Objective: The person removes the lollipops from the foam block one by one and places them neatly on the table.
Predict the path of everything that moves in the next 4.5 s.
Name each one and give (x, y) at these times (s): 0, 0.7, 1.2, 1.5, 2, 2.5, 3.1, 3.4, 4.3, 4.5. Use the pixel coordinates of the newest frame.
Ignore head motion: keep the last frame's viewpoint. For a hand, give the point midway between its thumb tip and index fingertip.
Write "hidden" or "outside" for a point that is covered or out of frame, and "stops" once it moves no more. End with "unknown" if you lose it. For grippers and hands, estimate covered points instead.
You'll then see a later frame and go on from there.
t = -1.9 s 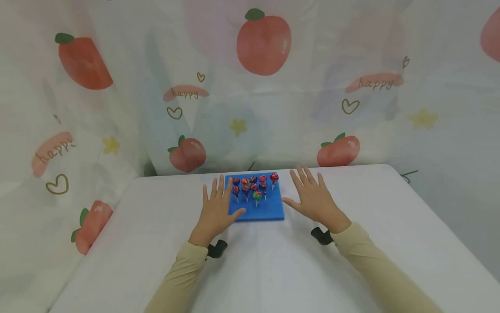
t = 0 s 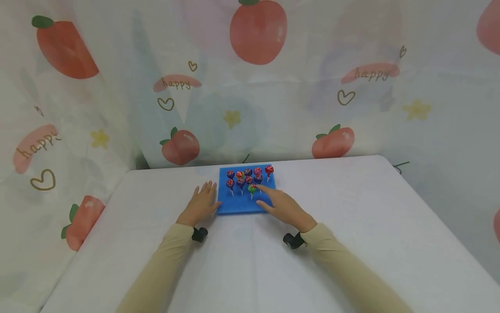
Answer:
green lollipop: (252, 190) (252, 190) (249, 190) (249, 190) (249, 191) (253, 189) (256, 184) (256, 185) (263, 183) (273, 182)
left hand: (228, 192) (233, 187) (235, 184) (235, 188) (235, 191) unknown
right hand: (266, 195) (261, 193) (262, 194) (260, 195) (258, 196) (260, 192) (263, 189) (262, 191) (269, 191) (280, 190)

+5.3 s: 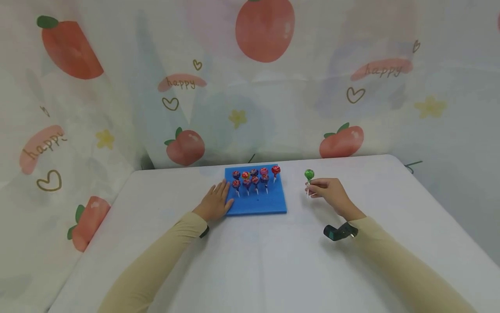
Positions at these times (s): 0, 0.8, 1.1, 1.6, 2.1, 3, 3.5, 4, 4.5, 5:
green lollipop: (309, 176) (309, 186) (306, 187) (304, 189) (305, 188) (304, 189) (305, 188) (298, 188) stops
right hand: (316, 185) (319, 195) (317, 196) (315, 197) (316, 196) (316, 195) (316, 195) (308, 194) (309, 194) (307, 179)

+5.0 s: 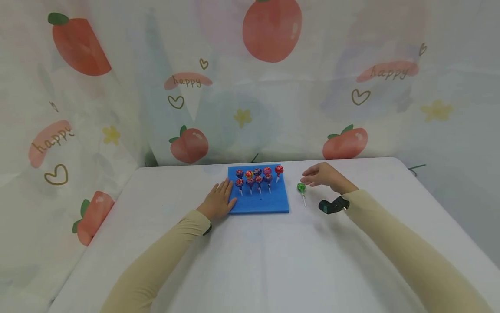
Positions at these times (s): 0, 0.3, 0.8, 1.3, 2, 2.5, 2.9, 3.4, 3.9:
red lollipop: (279, 171) (279, 171) (278, 171) (276, 171) (278, 171) (278, 166) (282, 161) (298, 165) (311, 176)
right hand: (310, 179) (294, 174) (285, 174) (284, 175) (285, 176) (285, 172) (289, 167) (305, 172) (319, 183)

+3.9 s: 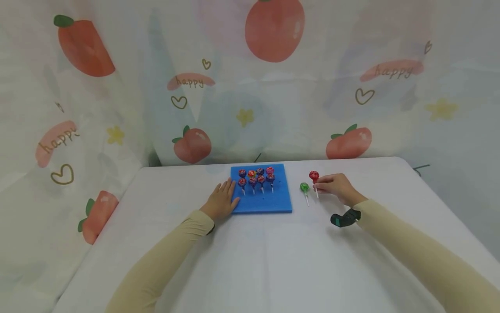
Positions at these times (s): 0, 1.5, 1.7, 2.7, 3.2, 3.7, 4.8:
right hand: (322, 183) (324, 193) stops

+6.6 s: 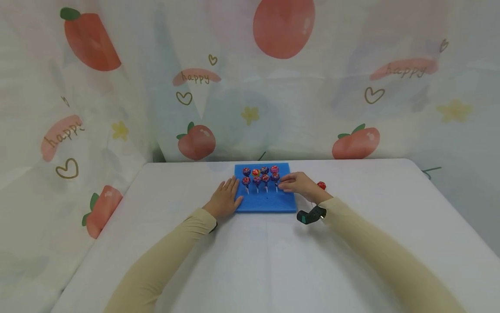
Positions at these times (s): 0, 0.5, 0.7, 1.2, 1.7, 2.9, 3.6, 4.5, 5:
purple lollipop: (275, 178) (275, 178) (275, 179) (277, 179) (276, 179) (278, 175) (295, 168) (329, 172) (335, 182)
right hand: (288, 183) (286, 185) (285, 185) (286, 186) (285, 185) (286, 183) (303, 177) (337, 180) (344, 189)

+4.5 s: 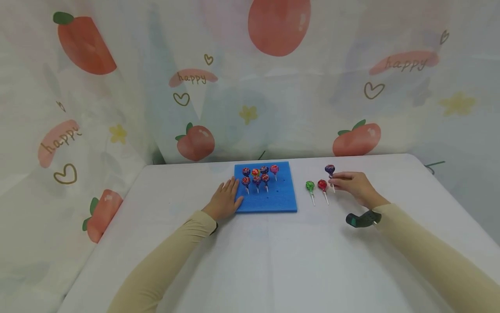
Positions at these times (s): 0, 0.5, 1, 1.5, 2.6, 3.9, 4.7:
purple lollipop: (330, 170) (335, 180) (336, 184) stops
right hand: (338, 178) (344, 187) (345, 191) (347, 193) (347, 192) (280, 182) (274, 183)

